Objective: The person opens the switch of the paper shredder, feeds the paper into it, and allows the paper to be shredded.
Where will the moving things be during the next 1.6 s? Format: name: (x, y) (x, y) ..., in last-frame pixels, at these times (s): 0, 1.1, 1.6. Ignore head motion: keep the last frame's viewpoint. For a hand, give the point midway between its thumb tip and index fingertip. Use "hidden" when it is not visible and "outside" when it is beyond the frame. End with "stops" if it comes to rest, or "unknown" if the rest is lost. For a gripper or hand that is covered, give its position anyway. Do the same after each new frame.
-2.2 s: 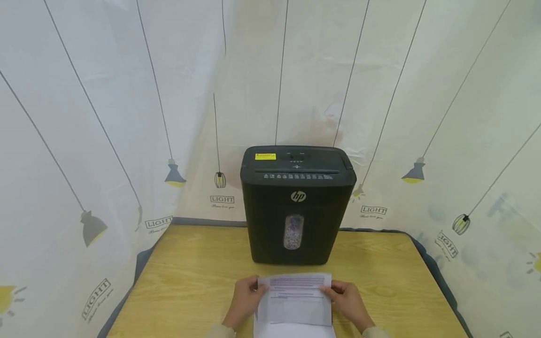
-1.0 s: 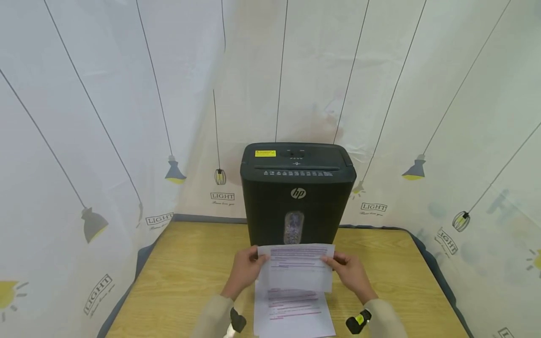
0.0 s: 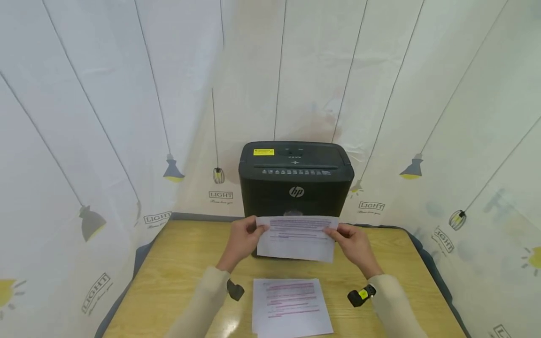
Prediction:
printed paper sheet: (296, 238) (298, 209) (299, 195)
left hand: (266, 226) (266, 198) (268, 183)
right hand: (323, 227) (325, 200) (328, 186)

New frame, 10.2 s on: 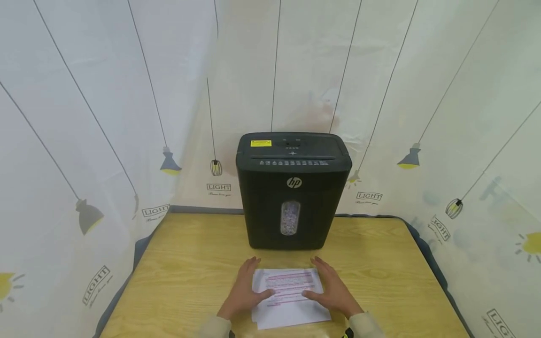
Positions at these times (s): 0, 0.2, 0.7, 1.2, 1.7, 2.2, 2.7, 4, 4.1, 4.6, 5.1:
printed paper sheet: (291, 297) (291, 297) (291, 297) (291, 297) (290, 298) (291, 299) (291, 297) (291, 274) (291, 270) (291, 255) (292, 237)
left hand: (267, 269) (273, 279) (276, 291) (276, 291) (273, 286) (266, 279) (266, 275) (264, 255) (263, 253) (262, 238) (263, 223)
right hand: (306, 270) (303, 275) (303, 280) (306, 277) (310, 278) (311, 278) (312, 274) (316, 252) (316, 250) (316, 237) (318, 221)

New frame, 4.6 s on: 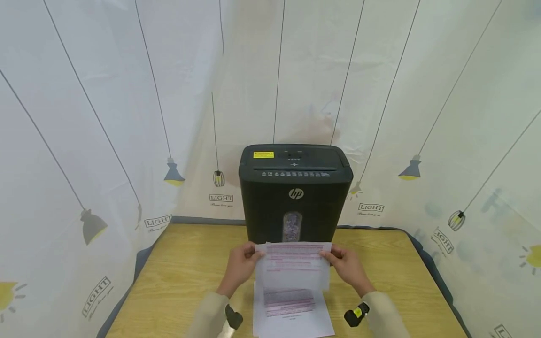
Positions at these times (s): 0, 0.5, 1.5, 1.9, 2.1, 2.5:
printed paper sheet: (293, 266) (294, 247) (296, 219) (296, 204) (298, 196) (298, 176)
left hand: (264, 249) (265, 233) (264, 206) (264, 191) (264, 183) (263, 166)
right hand: (318, 247) (320, 231) (323, 206) (325, 191) (327, 183) (328, 165)

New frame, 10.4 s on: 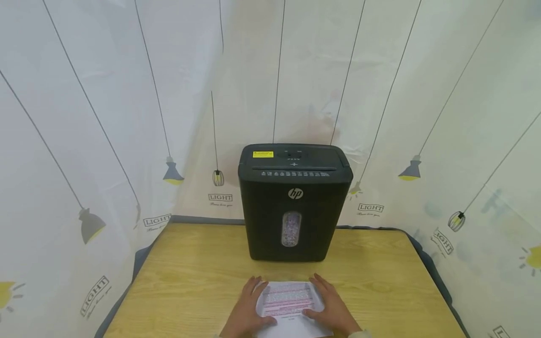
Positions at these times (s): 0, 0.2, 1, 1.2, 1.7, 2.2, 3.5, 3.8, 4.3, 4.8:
right hand: (305, 286) (305, 289) (306, 287) (308, 286) (306, 289) (305, 290) (312, 288) (312, 288) (315, 283) (317, 277)

